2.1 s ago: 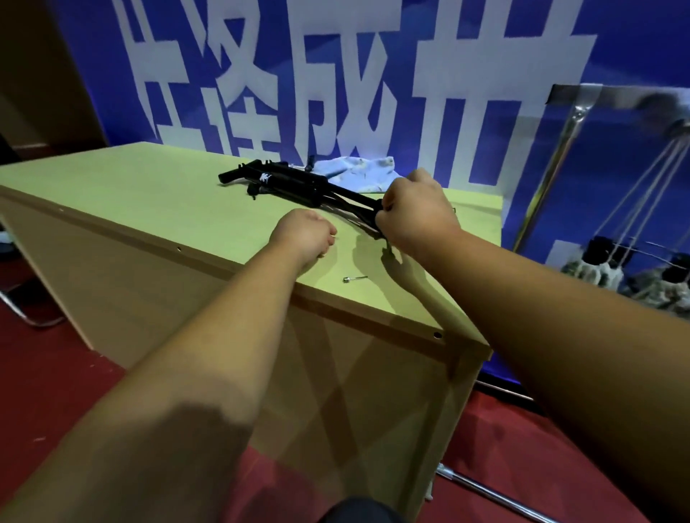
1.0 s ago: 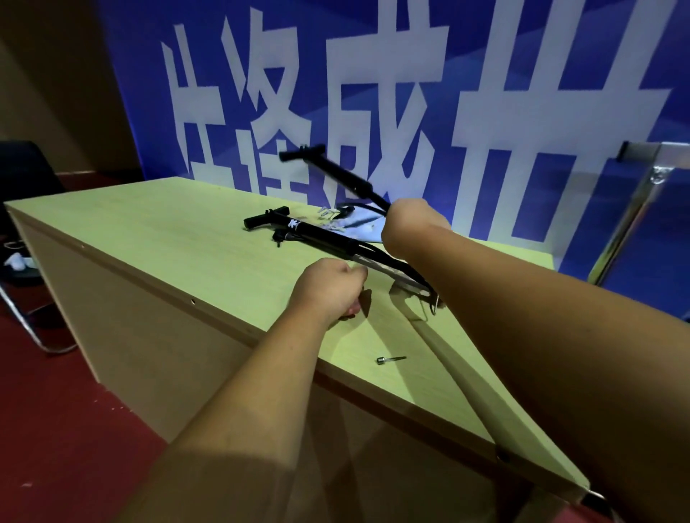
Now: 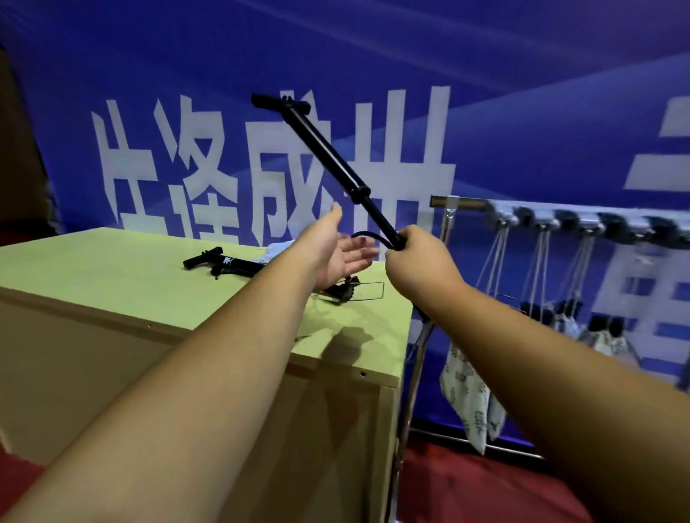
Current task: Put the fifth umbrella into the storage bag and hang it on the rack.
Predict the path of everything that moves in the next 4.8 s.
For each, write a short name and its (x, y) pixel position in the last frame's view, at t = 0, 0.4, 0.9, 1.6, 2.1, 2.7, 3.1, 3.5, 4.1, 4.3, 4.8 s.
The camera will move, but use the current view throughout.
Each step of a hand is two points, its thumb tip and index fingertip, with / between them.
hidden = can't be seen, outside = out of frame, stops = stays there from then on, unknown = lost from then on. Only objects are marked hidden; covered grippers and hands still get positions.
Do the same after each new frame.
black hand pump with T-handle: (360, 195) (466, 234) (538, 356) (563, 490) (541, 475) (557, 496) (560, 509) (546, 509) (540, 522) outside outside
left hand: (338, 206)/(352, 238) (453, 187)/(466, 215) (549, 332)/(538, 335) (520, 521)/(531, 511) (508, 474)/(510, 477) (522, 442)/(524, 438) (517, 421)/(514, 414) (504, 413)/(495, 397) (489, 421)/(483, 404) (480, 434)/(480, 419) (482, 434)/(479, 427)
right hand: (395, 251)/(393, 243) (497, 309)/(496, 301) (591, 311)/(581, 313) (551, 411)/(559, 408) (559, 389)/(545, 404) (533, 413)/(545, 409) (521, 420)/(522, 410) (507, 418)/(506, 423) (475, 452)/(479, 443) (476, 465)/(475, 452) (473, 470)/(485, 462)

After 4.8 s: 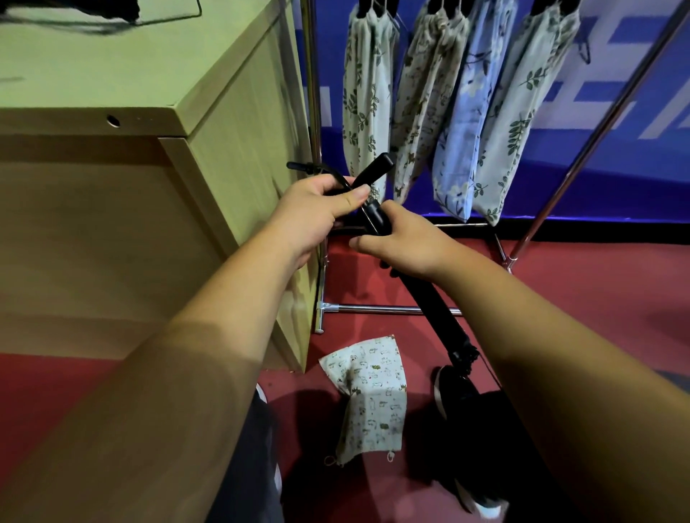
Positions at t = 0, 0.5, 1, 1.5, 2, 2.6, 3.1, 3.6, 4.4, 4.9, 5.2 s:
black hand pump with T-handle: (420, 286) (426, 329) (430, 407) (399, 452) (403, 440) (402, 387) (406, 336) (416, 317) (450, 319) (466, 334) (456, 342)
white patterned drawstring bag: (370, 396) (370, 396) (370, 396) (364, 392) (363, 367) (357, 372) (368, 305) (368, 308) (348, 276) (356, 245) (382, 302)
left hand: (363, 195)/(362, 188) (372, 258)/(365, 264) (367, 367)/(364, 375) (347, 466)/(334, 441) (359, 400)/(363, 400) (374, 286)/(368, 282) (366, 245)/(365, 240) (365, 231)/(368, 235) (329, 232)/(346, 239) (338, 194)/(338, 197) (392, 233)/(402, 238)
right hand: (352, 239)/(369, 227) (377, 293)/(385, 284) (398, 355)/(403, 358) (376, 406)/(382, 410) (372, 399)/(377, 403) (383, 318)/(379, 319) (387, 259)/(386, 252) (365, 237)/(386, 229) (405, 251)/(405, 253) (415, 278)/(413, 280) (390, 296)/(392, 276)

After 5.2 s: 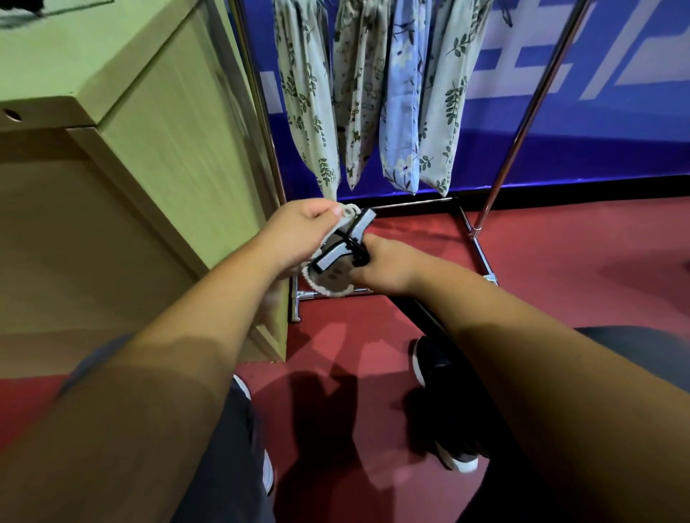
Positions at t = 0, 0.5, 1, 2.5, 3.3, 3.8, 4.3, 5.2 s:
black hand pump with T-handle: (412, 308) (406, 309) (406, 314) (329, 241) (366, 248) (370, 286) (375, 299) (351, 229)
white patterned drawstring bag: (328, 275) (348, 228) (346, 248) (327, 315) (340, 288) (328, 300) (328, 323) (356, 282)
left hand: (339, 209)/(349, 214) (346, 200)/(357, 202) (353, 245)/(360, 236) (345, 279)/(334, 272) (302, 251)/(286, 253) (280, 248)/(292, 252) (304, 254)/(280, 267) (330, 214)/(337, 199)
right hand: (345, 271)/(347, 254) (338, 274)/(341, 267) (350, 254)/(343, 255) (352, 225)/(362, 237) (399, 243)/(398, 251) (390, 284)/(401, 288) (392, 307)/(405, 313) (363, 218)/(371, 216)

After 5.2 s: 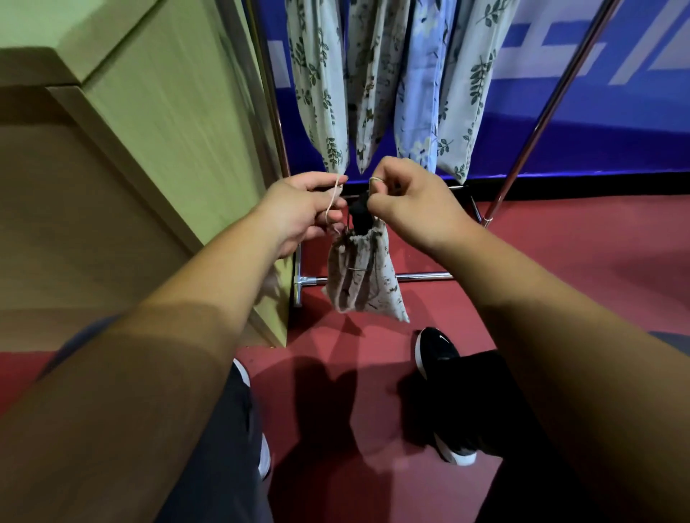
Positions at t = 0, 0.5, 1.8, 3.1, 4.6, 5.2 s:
black hand pump with T-handle: (361, 216) (359, 209) (336, 218) (346, 243) (414, 253) (578, 145)
white patterned drawstring bag: (363, 272) (341, 269) (333, 287) (332, 297) (410, 298) (521, 251)
left hand: (339, 198)/(347, 183) (335, 134)/(337, 184) (285, 148)/(276, 190) (326, 131)/(320, 186) (378, 192)/(375, 202) outside/(564, 25)
right hand: (375, 204)/(384, 202) (384, 152)/(407, 173) (376, 155)/(422, 197) (386, 136)/(403, 206) (411, 186)/(408, 174) outside/(634, 18)

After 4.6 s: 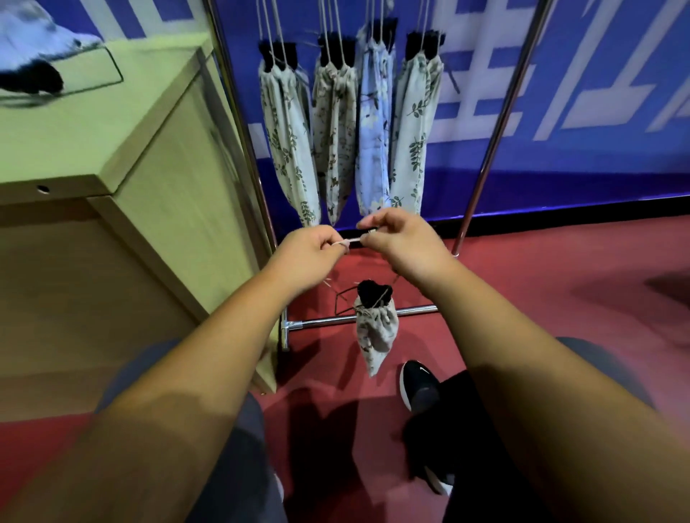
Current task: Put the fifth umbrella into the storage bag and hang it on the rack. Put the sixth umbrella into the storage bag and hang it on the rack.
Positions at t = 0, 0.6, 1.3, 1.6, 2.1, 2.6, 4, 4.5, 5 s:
black hand pump with T-handle: (374, 294) (450, 222) (528, 57) (511, 22) (487, 18) (487, 43) (480, 40) stops
white patterned drawstring bag: (376, 332) (429, 292) (504, 140) (485, 110) (466, 107) (463, 126) (458, 130) stops
left hand: (344, 246)/(342, 254) (468, 113)/(452, 134) outside outside outside outside (87, 47)/(112, 77) outside (0, 38)/(17, 49)
right hand: (368, 241)/(364, 232) (483, 105)/(495, 129) outside outside outside outside (184, 24)/(183, 45) (99, 36)/(96, 47) (85, 17)/(86, 37)

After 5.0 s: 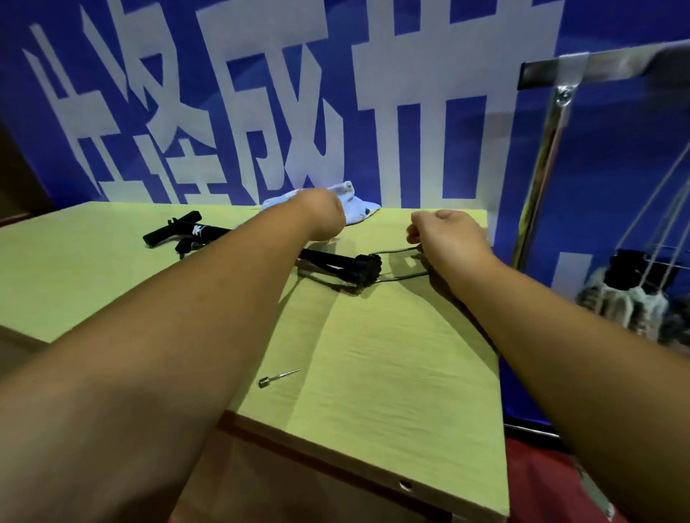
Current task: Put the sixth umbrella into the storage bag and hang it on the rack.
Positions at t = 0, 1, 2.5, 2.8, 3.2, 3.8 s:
light blue floral drawstring bag: (347, 203) (322, 205) (587, 397) (584, 447) (555, 445) outside
left hand: (336, 221)/(339, 226) (349, 236)/(333, 226) outside outside outside outside
right hand: (422, 216)/(410, 229) (415, 193)/(404, 230) outside outside outside outside

